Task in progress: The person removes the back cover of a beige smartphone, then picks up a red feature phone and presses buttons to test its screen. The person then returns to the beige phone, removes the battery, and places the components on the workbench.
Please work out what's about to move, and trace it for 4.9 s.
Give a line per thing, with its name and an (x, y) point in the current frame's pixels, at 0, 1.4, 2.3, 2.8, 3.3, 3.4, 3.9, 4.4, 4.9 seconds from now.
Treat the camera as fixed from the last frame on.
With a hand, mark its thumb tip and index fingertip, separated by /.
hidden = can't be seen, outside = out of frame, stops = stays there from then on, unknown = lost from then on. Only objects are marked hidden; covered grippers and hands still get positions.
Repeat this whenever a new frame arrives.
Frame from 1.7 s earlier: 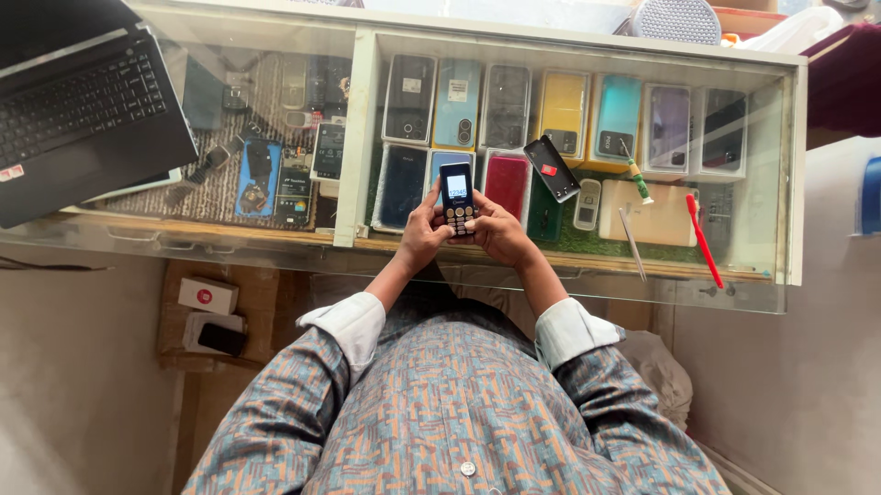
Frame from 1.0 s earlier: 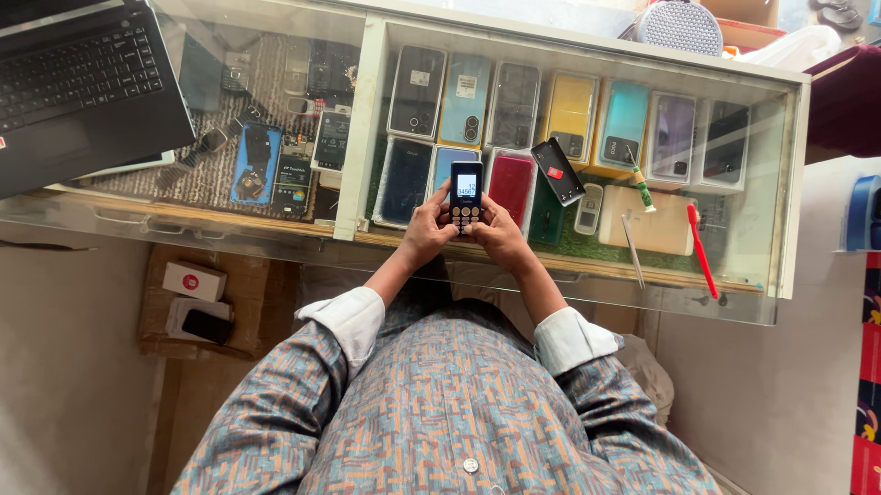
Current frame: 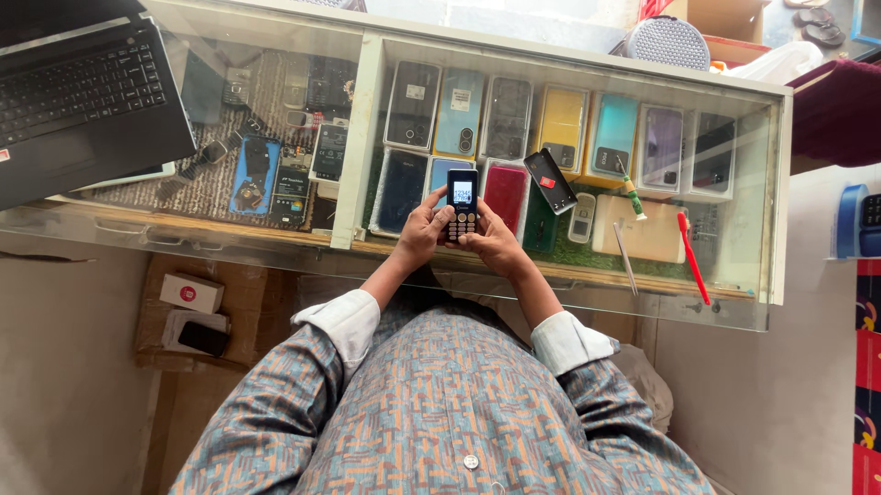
left hand: (458, 198)/(463, 172) (462, 211)/(461, 185) (464, 220)/(458, 186) (469, 218)/(462, 186) (471, 214)/(464, 190) (470, 215)/(463, 190) (465, 216)/(457, 195) (459, 210)/(459, 183) (468, 208)/(466, 181)
right hand: (449, 232)/(447, 186) (460, 214)/(450, 195) (464, 221)/(451, 196) (461, 224)/(452, 196) (459, 224)/(451, 200) (461, 223)/(451, 201) (459, 223)/(448, 199) (467, 220)/(448, 197) (470, 210)/(452, 193)

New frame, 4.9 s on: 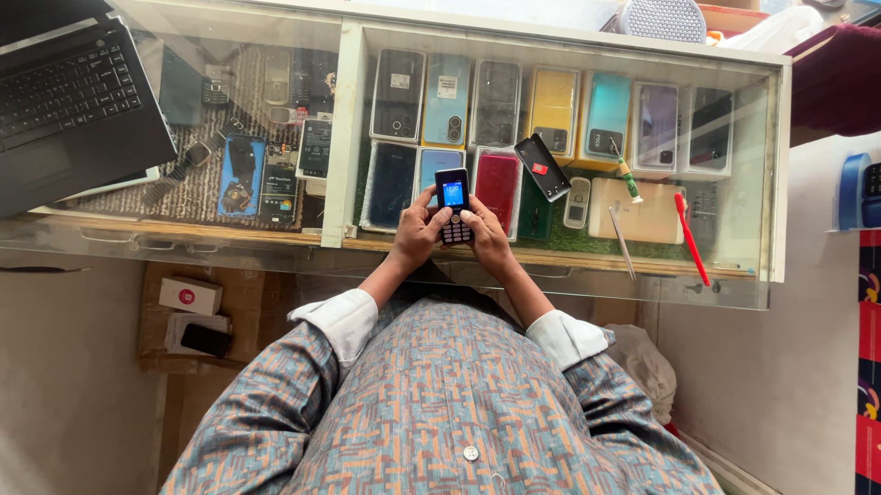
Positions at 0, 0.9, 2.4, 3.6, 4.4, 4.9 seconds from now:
left hand: (456, 201)/(453, 173) (446, 211)/(441, 176) (440, 218)/(433, 178) (447, 219)/(441, 174) stops

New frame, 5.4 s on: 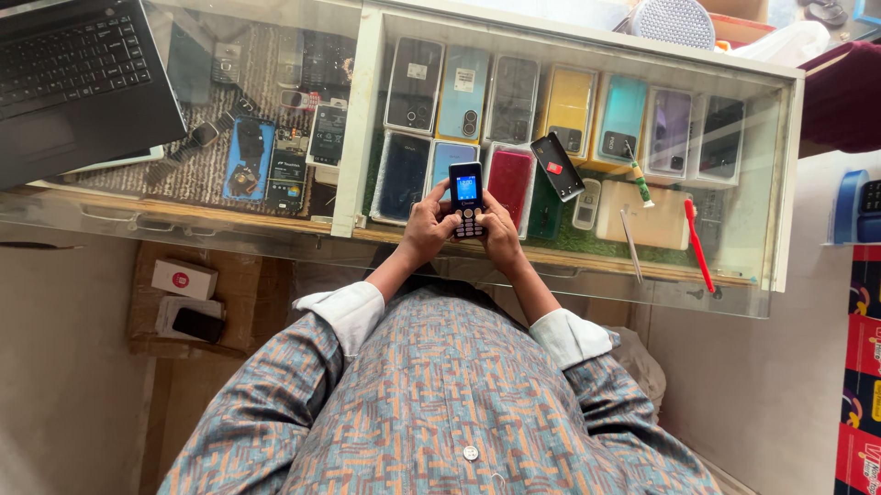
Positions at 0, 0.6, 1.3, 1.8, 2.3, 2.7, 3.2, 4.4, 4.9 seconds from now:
black and beige keypad phone: (467, 201) (464, 199) (462, 199) (462, 199) (447, 202) (413, 202) (432, 205) (423, 195) (429, 234)
red phone battery: hidden hidden hidden hidden hidden (416, 211) (427, 217) (423, 208) (426, 247)
left hand: (463, 212)/(462, 167) (462, 207)/(462, 161) (459, 209)/(458, 167) (458, 211)/(458, 171) (458, 195)/(462, 176) (410, 187)/(437, 162) (426, 177)/(458, 177) (412, 160)/(464, 168) (417, 197)/(454, 221)
right hand: (477, 210)/(456, 183) (474, 205)/(451, 179) (473, 207)/(450, 181) (472, 207)/(450, 179) (442, 227)/(450, 184) (420, 256)/(422, 196) (418, 249)/(446, 187) (557, 483)/(628, 353) (419, 288)/(440, 212)

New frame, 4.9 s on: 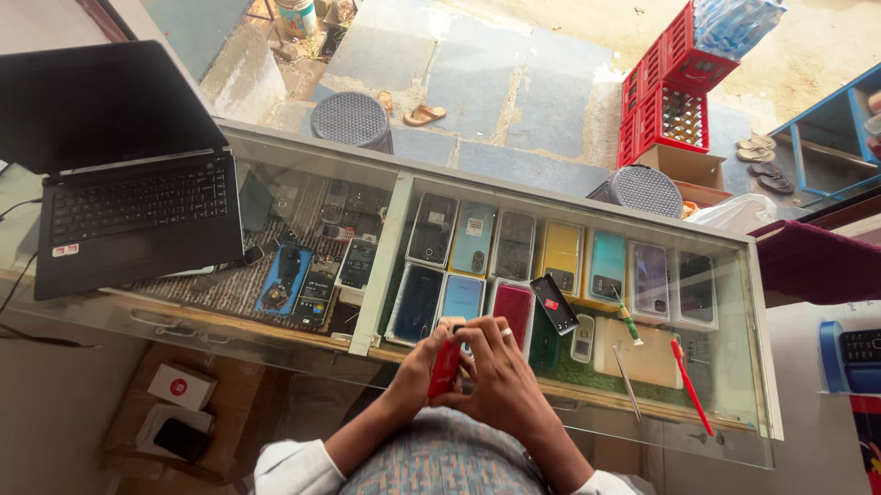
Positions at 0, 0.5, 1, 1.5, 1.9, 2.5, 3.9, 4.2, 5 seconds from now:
black and beige keypad phone: (446, 357) (428, 373) (397, 376) (451, 365) (465, 370) (460, 382) (413, 354) (406, 336) (315, 347)
red phone battery: (443, 368) (427, 385) (397, 387) (449, 375) (462, 379) (457, 389) (496, 363) (474, 356) (393, 422)
left hand: (439, 325)/(467, 347) (418, 342)/(449, 354) (378, 348)/(414, 358) (444, 332)/(473, 351) (463, 337)/(492, 348) (457, 348)/(485, 361) (385, 316)/(438, 323) (375, 294)/(434, 306) (283, 299)/(354, 318)
right hand: (434, 407)/(458, 339) (415, 426)/(437, 350) (396, 432)/(406, 352) (438, 416)/(463, 345) (447, 415)/(479, 350) (444, 412)/(472, 357) (501, 360)/(501, 341) (483, 349)/(486, 328) (382, 396)/(374, 389)

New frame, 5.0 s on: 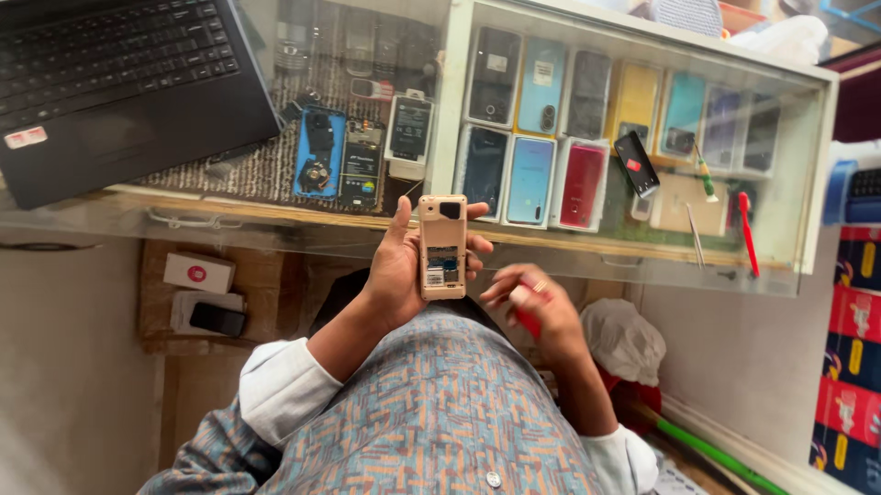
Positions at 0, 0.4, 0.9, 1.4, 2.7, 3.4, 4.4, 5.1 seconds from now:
black and beige keypad phone: (443, 247) (449, 256) (506, 261) (567, 221) (592, 204) (665, 351) outside outside
red phone battery: (530, 313) (545, 384) (598, 320) (665, 165) (694, 195) (769, 444) outside outside
black phone back cover: (636, 164) (636, 164) (636, 164) (636, 164) (687, 204) (753, 450) outside outside
left hand: (395, 193)/(480, 208) (424, 206)/(486, 227) (518, 233)/(540, 241) (572, 194)/(587, 194) (602, 172)/(618, 181) (691, 336)/(690, 353) outside outside
right hand: (515, 290)/(496, 280) (535, 351)/(512, 346) (617, 298)/(592, 270) (669, 160)/(680, 149) (683, 209)/(719, 194) (735, 443)/outside outside outside

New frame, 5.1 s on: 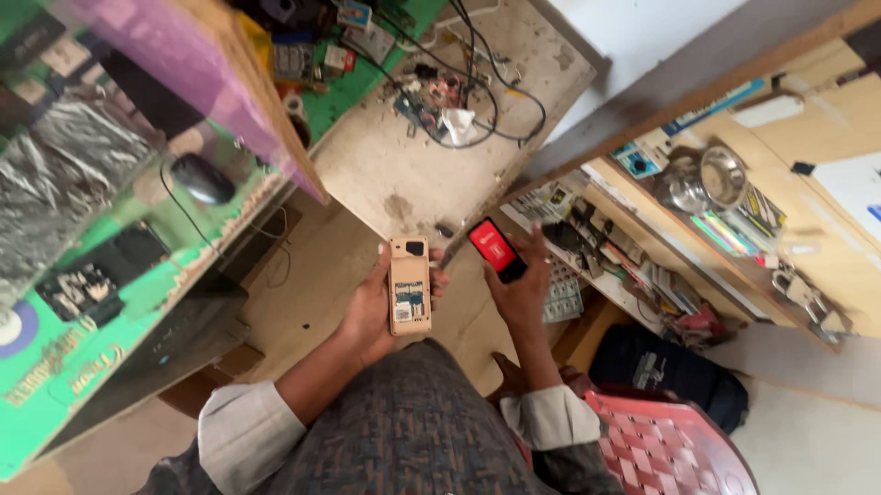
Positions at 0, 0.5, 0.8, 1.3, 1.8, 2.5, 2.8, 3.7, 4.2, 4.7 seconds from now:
black and beige keypad phone: (410, 286) (396, 230) (415, 213) (440, 206) (409, 201) (412, 193) (431, 196) (478, 216) (491, 225) (516, 201)
red phone battery: (491, 246) (436, 173) (441, 162) stops
black phone back cover: (497, 250) (440, 175) (445, 163) stops
left hand: (381, 242)/(438, 254) (350, 204)/(400, 196) (371, 203)/(408, 178) (402, 208)/(417, 185) (393, 173)/(364, 169) (398, 162)/(377, 165) (424, 164)/(403, 165) (489, 201)/(447, 181) (509, 219)/(471, 188) (540, 211)/(480, 148)
right hand: (485, 266)/(537, 227) (435, 189)/(457, 130) (438, 178)/(443, 117) (477, 175)/(471, 167) (460, 206)/(454, 205) (463, 200)/(457, 198) (467, 194)/(462, 193) (472, 188)/(450, 178) (484, 187)/(476, 185) (519, 176)/(495, 170)

